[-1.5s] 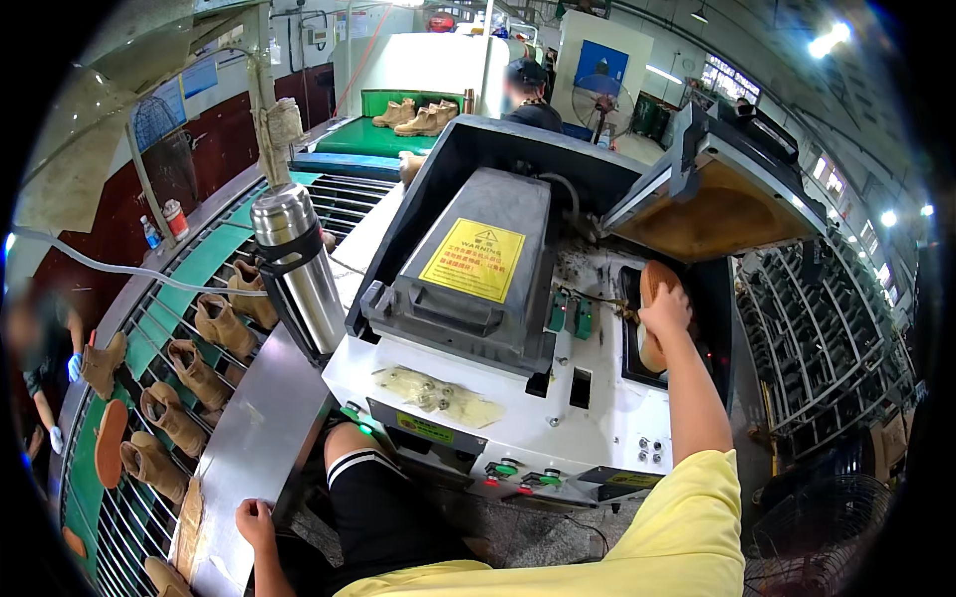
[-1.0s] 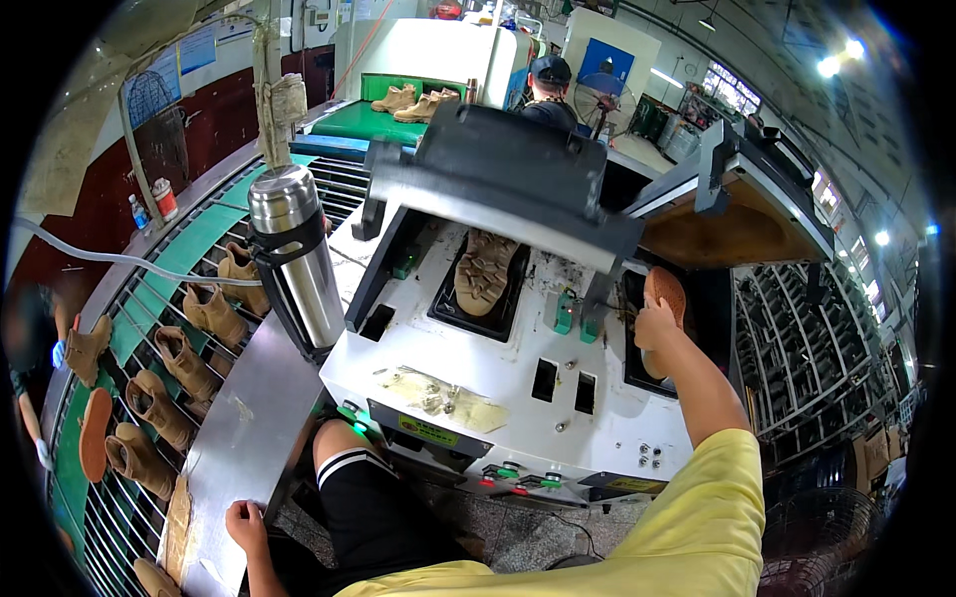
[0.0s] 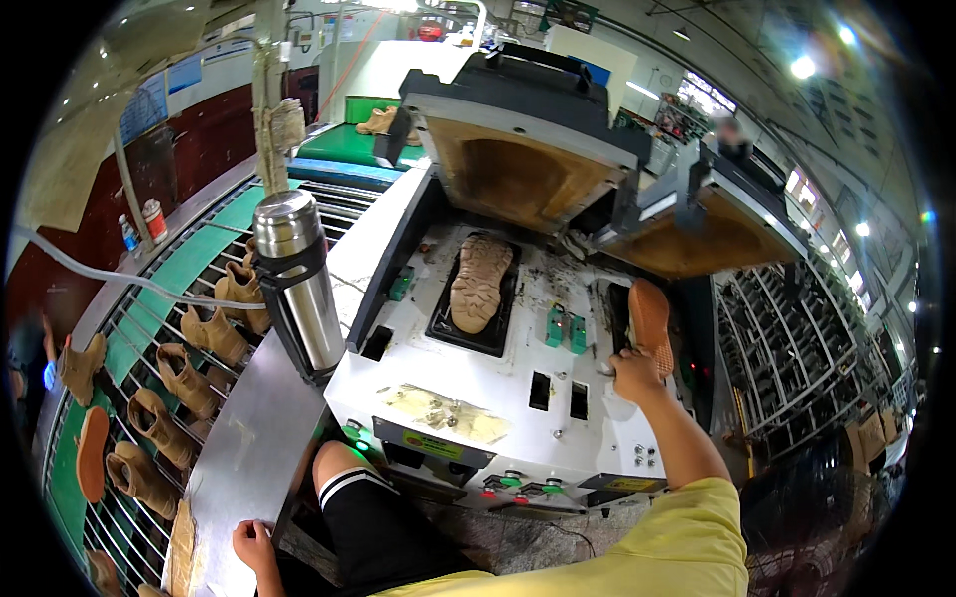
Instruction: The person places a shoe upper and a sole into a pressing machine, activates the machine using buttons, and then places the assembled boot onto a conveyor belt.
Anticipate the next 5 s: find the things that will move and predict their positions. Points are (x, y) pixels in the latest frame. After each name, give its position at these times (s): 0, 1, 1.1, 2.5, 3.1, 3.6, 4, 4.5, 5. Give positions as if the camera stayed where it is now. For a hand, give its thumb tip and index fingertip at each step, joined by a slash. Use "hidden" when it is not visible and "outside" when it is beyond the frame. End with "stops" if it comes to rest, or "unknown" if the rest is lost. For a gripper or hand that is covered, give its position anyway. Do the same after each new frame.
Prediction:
tan suede boot: (480, 282) (480, 282) (480, 282) (528, 315) (182, 544) (134, 518) (136, 501) stops
tan suede boot: outside outside outside outside outside outside outside outside (114, 539)
left hand: (254, 524)/(257, 528) (444, 502)/(447, 499) (416, 501)/(420, 498) (251, 533)/(255, 531) (198, 596)/(196, 559) (148, 523)/(142, 528) (174, 569)/(151, 565) outside (137, 555)/(118, 562)
right hand: (619, 376)/(616, 364) (553, 515)/(555, 514) (531, 521)/(533, 516) (524, 351)/(561, 324) (286, 563)/(259, 530) (327, 527)/(326, 523) (267, 512)/(266, 511) (347, 502)/(346, 501) (303, 441)/(300, 438)

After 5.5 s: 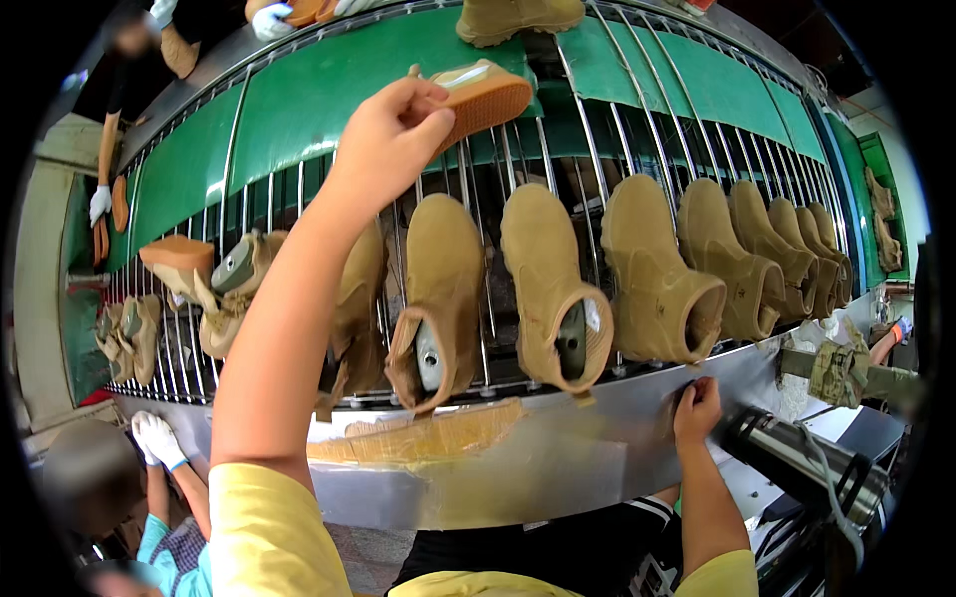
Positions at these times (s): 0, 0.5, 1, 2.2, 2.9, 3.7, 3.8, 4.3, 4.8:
tan suede boot: (515, 18) (538, 8) (538, 24) outside (698, 586) (792, 508) (792, 500) (798, 513) (798, 513)
left hand: (445, 114)/(439, 98) outside outside/(501, 7) outside (618, 593)/(627, 579) (521, 445)/(513, 447) (519, 445)/(511, 447) (612, 484)/(614, 461) (639, 488)/(641, 480)
right hand: (693, 388)/(696, 387) (679, 405)/(685, 403) (683, 398)/(688, 398) outside/(581, 577) outside/(742, 583) (815, 496)/(816, 504) (814, 493)/(817, 506) (750, 588)/(759, 592) (746, 596)/outside

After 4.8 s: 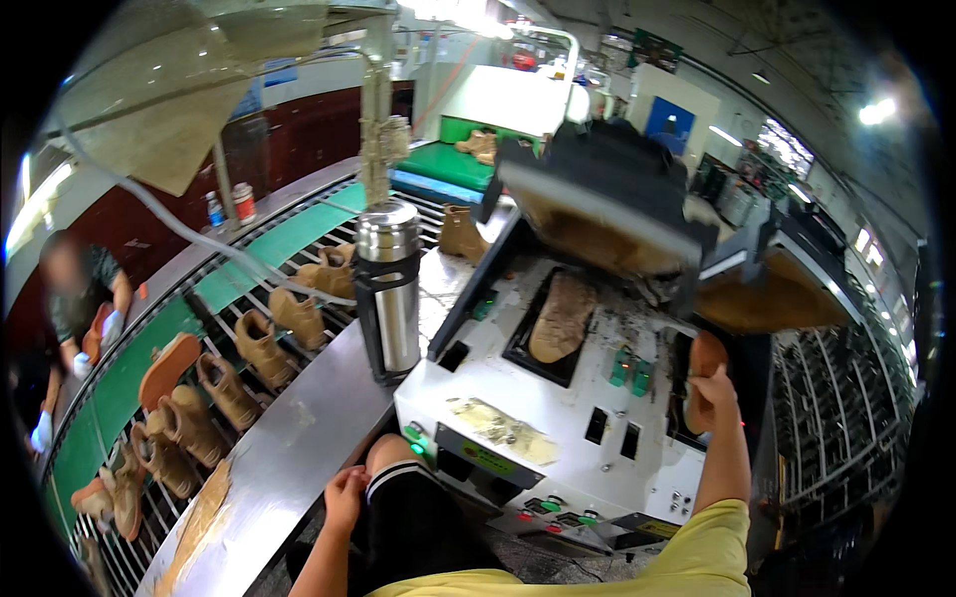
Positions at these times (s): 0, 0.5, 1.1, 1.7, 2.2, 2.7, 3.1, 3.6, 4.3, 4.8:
tan sneaker with orange sole: (704, 379) (743, 393) (467, 447) (197, 576) (200, 568) stops
tan sneaker with orange sole: (169, 370) (169, 370) (169, 370) (169, 370) (169, 370) (170, 361) (157, 344) (284, 484) (706, 432) (695, 377)
left hand: (353, 473)/(361, 471) (282, 508)/(287, 510) (376, 554)/(348, 492) outside (124, 408)/(123, 404) (168, 382)/(158, 374) (144, 353)/(149, 368) (225, 478)/(233, 481) (306, 464)/(303, 464) (304, 480)/(296, 485)
right hand: (691, 381)/(722, 362) (724, 393)/(754, 387) (492, 494)/(477, 450) (313, 546)/(296, 520) (316, 461)/(324, 459) (331, 468)/(336, 469) (322, 465)/(330, 465) (319, 515)/(260, 469) (706, 446)/(735, 423) (695, 368)/(722, 356)

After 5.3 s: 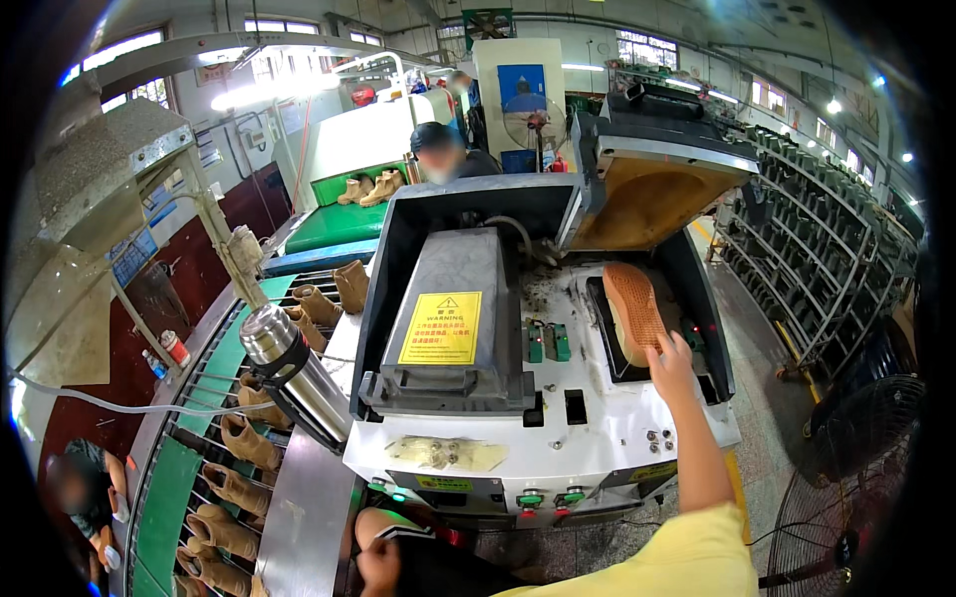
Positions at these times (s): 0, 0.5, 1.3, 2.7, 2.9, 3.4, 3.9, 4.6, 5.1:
tan suede boot: hidden hidden hidden hidden hidden hidden (448, 326) outside outside
left hand: (390, 543)/(388, 546) (555, 501)/(563, 505) (281, 550)/(278, 551) (283, 551)/(286, 555) (282, 555)/(285, 558) (285, 555)/(288, 560) (279, 566)/(284, 569) outside outside
right hand: (650, 353)/(663, 338) (718, 462)/(704, 468) unknown

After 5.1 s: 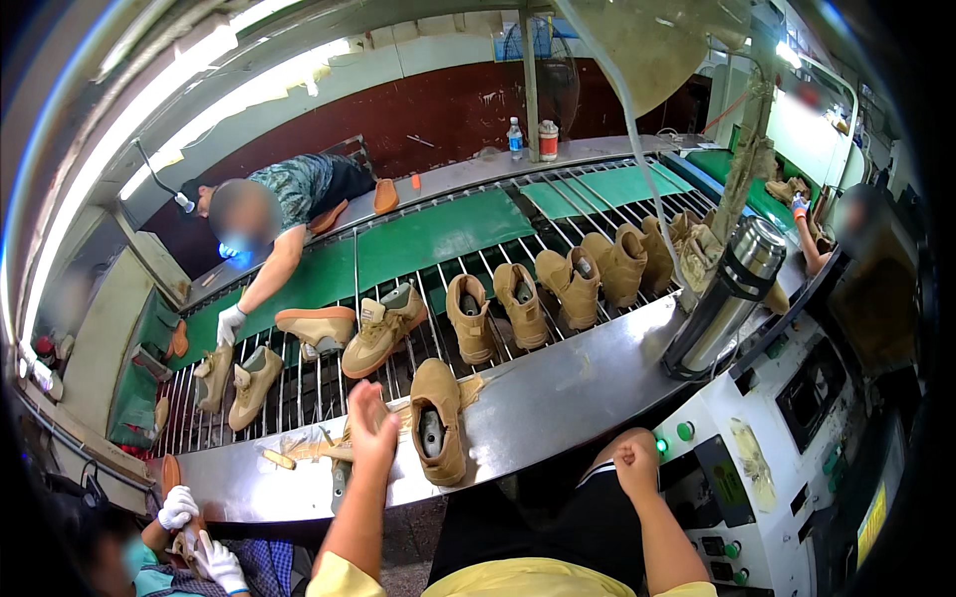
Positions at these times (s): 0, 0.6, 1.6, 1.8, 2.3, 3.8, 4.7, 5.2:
tan sneaker with orange sole: (382, 330) (398, 316) (401, 322) (403, 320) (517, 369) (823, 384) stops
left hand: (401, 416)/(367, 383) (419, 306)/(393, 295) (415, 322)/(399, 300) (414, 319)/(395, 298) (487, 406)/(504, 354) (507, 446)/(505, 447) (628, 465)/(622, 448) (592, 476)/(592, 447)
right hand: (616, 454)/(619, 452) (595, 461)/(601, 463) (596, 462)/(600, 465) (595, 462)/(599, 464) (606, 437)/(559, 438) (816, 371)/(841, 373) (750, 529)/(753, 530) (767, 542)/(768, 545)

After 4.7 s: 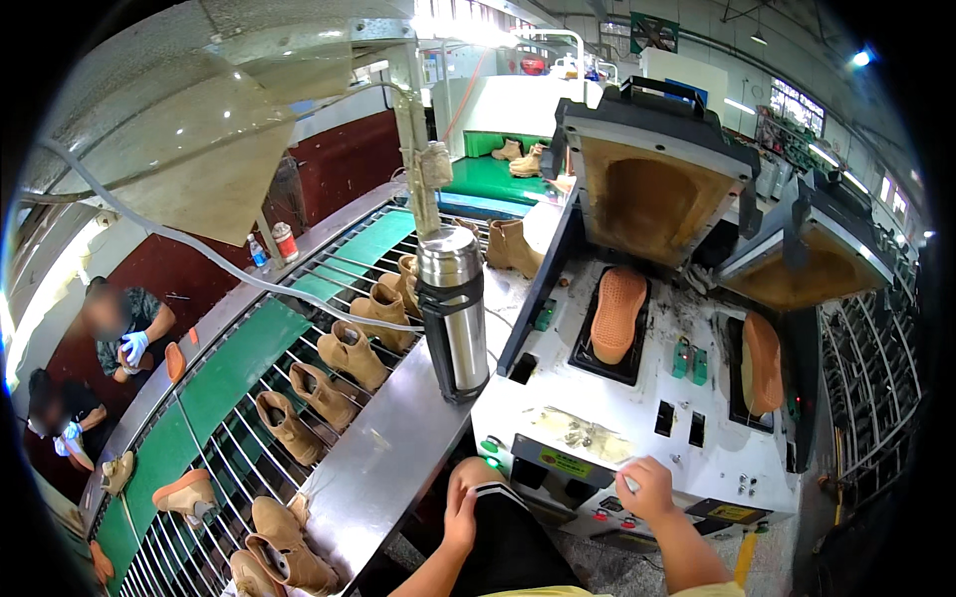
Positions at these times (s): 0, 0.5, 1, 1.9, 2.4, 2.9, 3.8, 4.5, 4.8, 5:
tan sneaker with orange sole: (251, 576) (251, 576) (251, 576) (251, 576) (251, 576) (232, 546) (234, 482) stops
tan suede boot: (290, 548) (290, 548) (278, 537) (256, 449) stops
tan sneaker with orange sole: (760, 363) (760, 363) (760, 363) (761, 345) hidden hidden (269, 552) outside stops
left hand: (466, 490)/(458, 478) (436, 518)/(418, 497) (319, 557)/(281, 557) (284, 508)/(279, 504) outside (269, 556)/(244, 556) outside/(246, 591) (240, 536)/(237, 532) (203, 496)/(214, 494) (198, 491)/(209, 485)
right hand: (622, 472)/(626, 472) (659, 466)/(661, 467) (673, 457)/(675, 449) (760, 362)/(767, 354) unknown

